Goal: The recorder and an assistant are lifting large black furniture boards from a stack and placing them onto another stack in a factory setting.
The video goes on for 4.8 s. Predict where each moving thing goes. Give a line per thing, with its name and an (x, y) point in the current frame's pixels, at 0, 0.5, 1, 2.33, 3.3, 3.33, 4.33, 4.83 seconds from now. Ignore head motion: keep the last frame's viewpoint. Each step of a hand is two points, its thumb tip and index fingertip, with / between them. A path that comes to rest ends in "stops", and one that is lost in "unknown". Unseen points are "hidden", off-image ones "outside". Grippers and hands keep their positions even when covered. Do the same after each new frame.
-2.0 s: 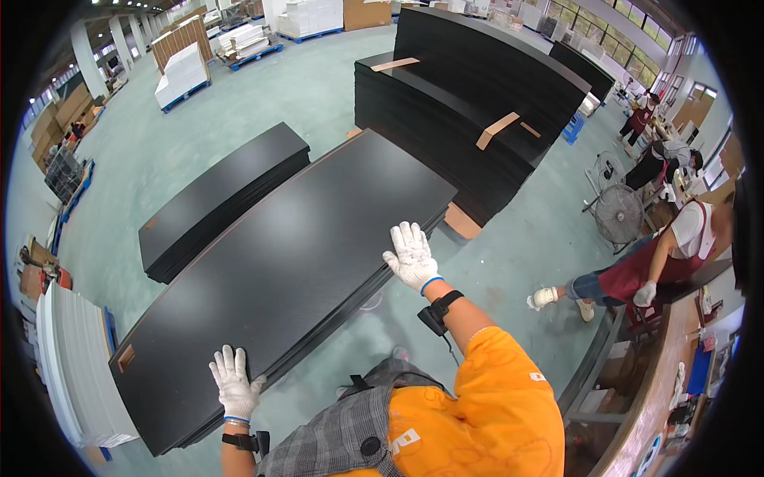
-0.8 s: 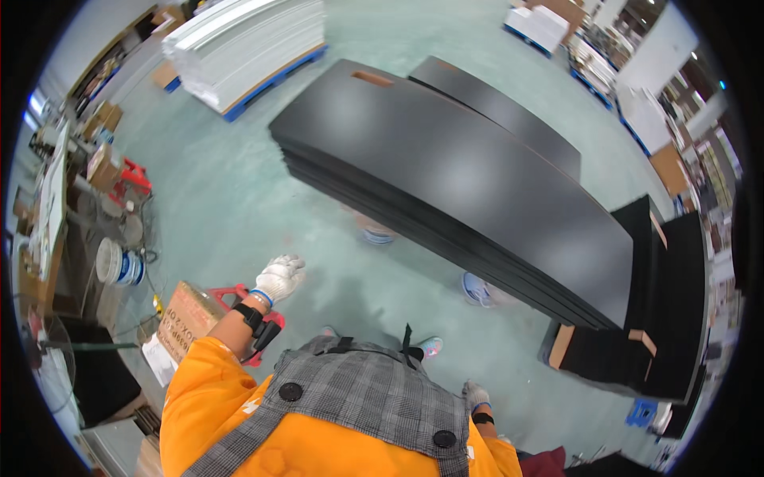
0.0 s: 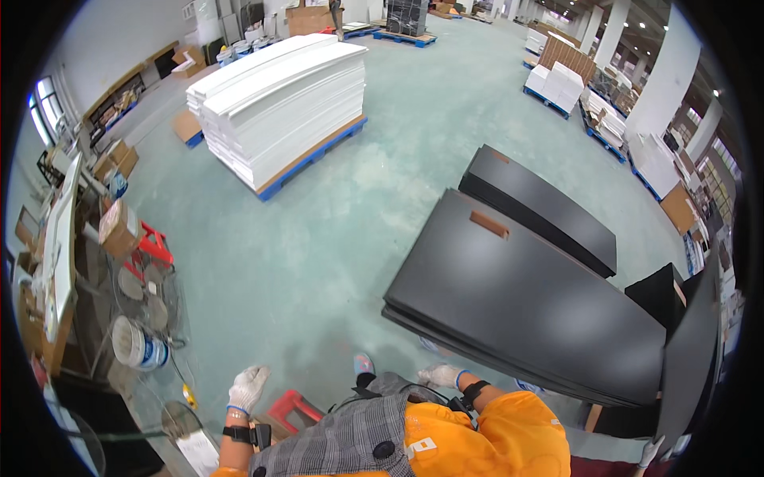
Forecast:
large black board with slot: hidden (556, 313) (556, 313) (554, 258) (550, 182) (549, 181) (528, 183) (528, 188)
left hand: (268, 370)/(264, 370) (251, 256)/(247, 261) (318, 188)/(320, 191) (515, 149)/(515, 161) (513, 133)/(508, 147) (509, 137)/(504, 148) (483, 148)/(484, 147) (481, 150)/(481, 152)
right hand: (418, 374)/(421, 383) (420, 369)/(416, 374) (445, 416)/(438, 401) (506, 264)/(488, 283) (518, 193)/(511, 192) (512, 192)/(506, 192) (472, 197)/(467, 199) (471, 201)/(466, 203)

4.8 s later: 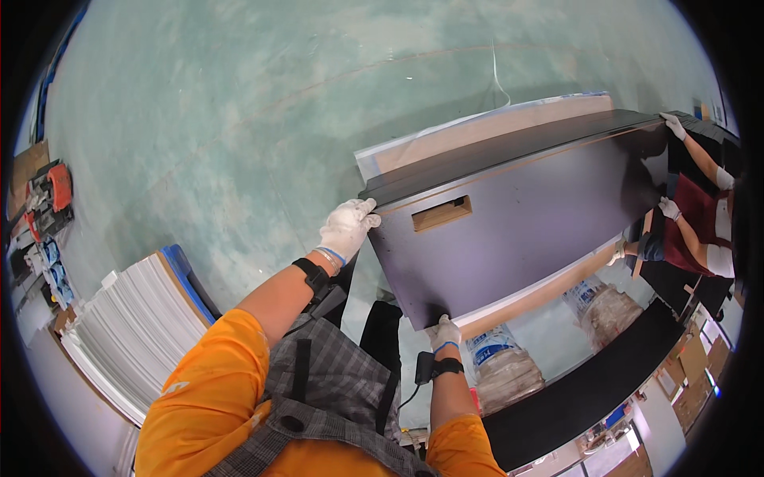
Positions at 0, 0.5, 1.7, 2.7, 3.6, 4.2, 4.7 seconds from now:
large black board with slot: (535, 217) (539, 221) (593, 293) stops
bunch of black slotted boards: (586, 437) (586, 437) (586, 437) (586, 437) (564, 440) stops
left hand: (371, 216)/(371, 206) (392, 232)/(363, 219) (388, 279)/(356, 252) (502, 468)/(508, 445) stops
right hand: (444, 313)/(438, 315) (450, 314)/(441, 317) (430, 353)/(422, 347) (429, 467)/(428, 458) (496, 469)/(496, 461) stops

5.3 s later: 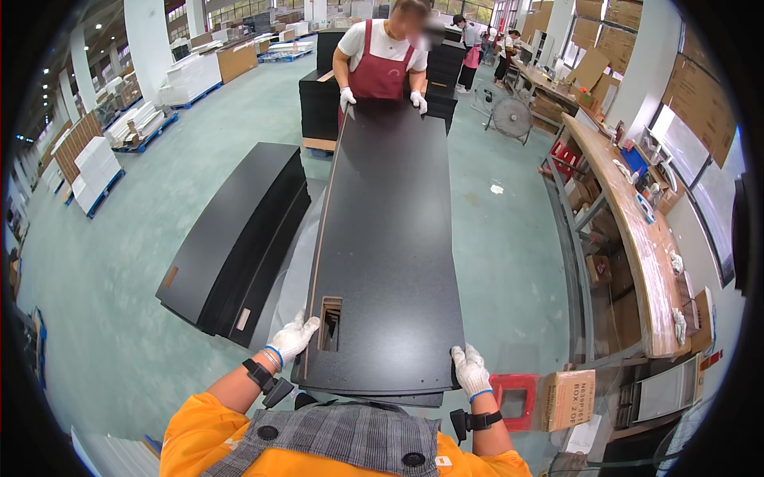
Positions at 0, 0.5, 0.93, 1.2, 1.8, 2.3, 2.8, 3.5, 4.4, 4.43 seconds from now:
bunch of black slotted boards: (386, 227) (387, 225) (385, 224) (385, 224) (387, 220) (385, 222) (388, 220) (396, 236) (254, 238) (251, 236)
left hand: (319, 319)/(298, 311) (320, 313)/(300, 310) (321, 313)/(300, 310) (322, 311)/(300, 306) (326, 263)/(311, 263) (325, 264)/(308, 271) unknown
right hand: (455, 348)/(465, 346) (456, 347)/(469, 345) (454, 344)/(469, 343) (454, 338)/(470, 336) (446, 255)/(456, 260) (448, 251)/(452, 259) (444, 255)/(456, 263) (462, 293)/(452, 311) (253, 342)/(274, 356) (251, 337)/(271, 352)

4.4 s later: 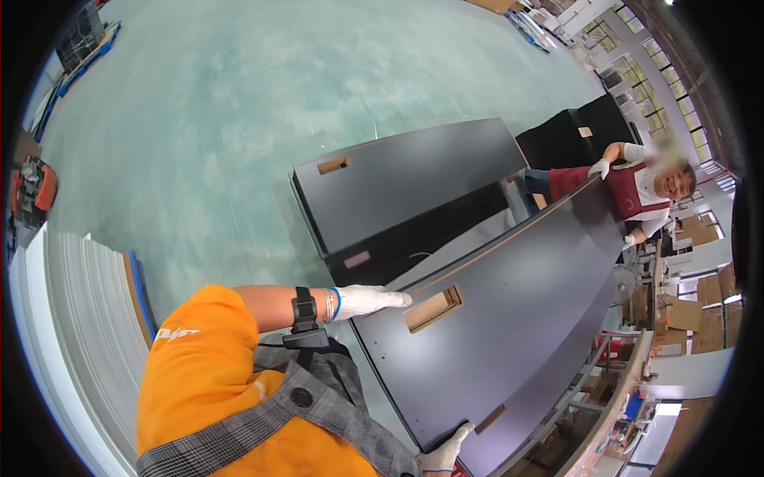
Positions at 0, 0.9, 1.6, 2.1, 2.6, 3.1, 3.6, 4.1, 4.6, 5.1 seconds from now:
bunch of black slotted boards: (513, 304) (414, 193) (405, 209) (400, 191) (401, 180) (400, 167) stops
left hand: (412, 295)/(396, 299) (328, 166)/(313, 173) (332, 139)/(328, 130) (318, 175)/(304, 165) (317, 175)/(306, 169) (318, 172)/(309, 171) (312, 176)/(311, 168) stops
right hand: (476, 422)/(451, 414) (365, 269)/(349, 280) (363, 270)/(350, 284) (373, 272)/(360, 284) (386, 271)/(373, 286) (390, 262)/(375, 273) (391, 269)/(375, 275) (392, 272)/(373, 279) (392, 269)/(371, 277) (390, 264)/(369, 270)

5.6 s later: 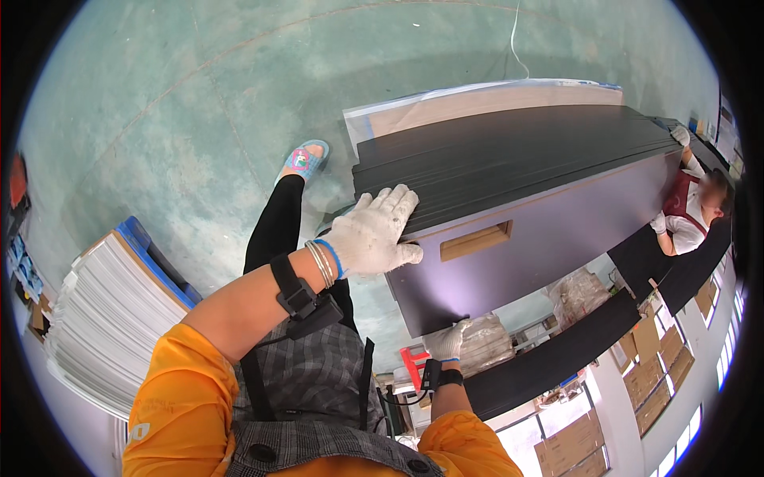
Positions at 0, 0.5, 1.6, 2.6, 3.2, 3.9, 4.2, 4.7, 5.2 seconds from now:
bunch of black slotted boards: (555, 227) (556, 230) (560, 227) (557, 230) (558, 231) (555, 230) (549, 219) (539, 225) (533, 219)
left hand: (417, 254)/(408, 195) (370, 205)/(355, 175) (354, 205)/(374, 201) (358, 203)/(380, 200) (363, 202)/(382, 201) (359, 198)/(376, 196) (357, 189)/(358, 184) (443, 227)/(402, 177) (428, 220)/(388, 174)
right hand: (469, 318)/(445, 302) (470, 315)/(445, 299) (470, 311)/(448, 299) (418, 253)/(454, 240) (414, 254)/(448, 243) (412, 249)/(445, 238) (434, 270)/(470, 257) (451, 308)/(434, 293) (457, 310)/(421, 294)

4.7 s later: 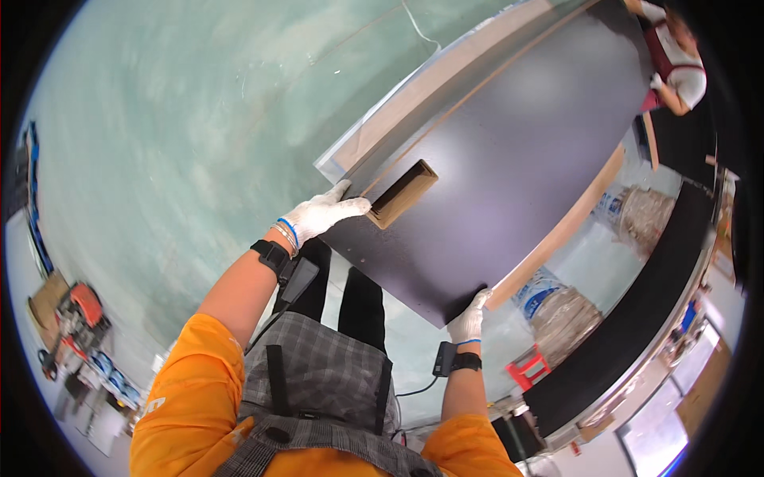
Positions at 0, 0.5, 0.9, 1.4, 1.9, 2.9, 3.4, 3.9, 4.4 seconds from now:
bunch of black slotted boards: (519, 161) (502, 158) (495, 162) (514, 161) (581, 133) stops
bunch of black slotted boards: hidden hidden hidden (635, 349) (635, 349) (635, 349) (613, 353) (622, 351) (621, 353)
left hand: (368, 202)/(345, 186) (359, 204)/(334, 190) (361, 210)/(331, 185) (354, 207)/(316, 179) (311, 285)/(269, 249) (498, 407)/(488, 377) (567, 406)/(560, 395) (568, 401)/(565, 398) (567, 400)/(565, 403)
right hand: (482, 290)/(468, 284) (486, 289)/(452, 289) (449, 302)/(477, 286) (471, 288)/(452, 290) (469, 350)/(463, 352) (538, 421)/(535, 415) (564, 421)/(562, 416) (559, 428)/(562, 424) (559, 431)/(562, 425)

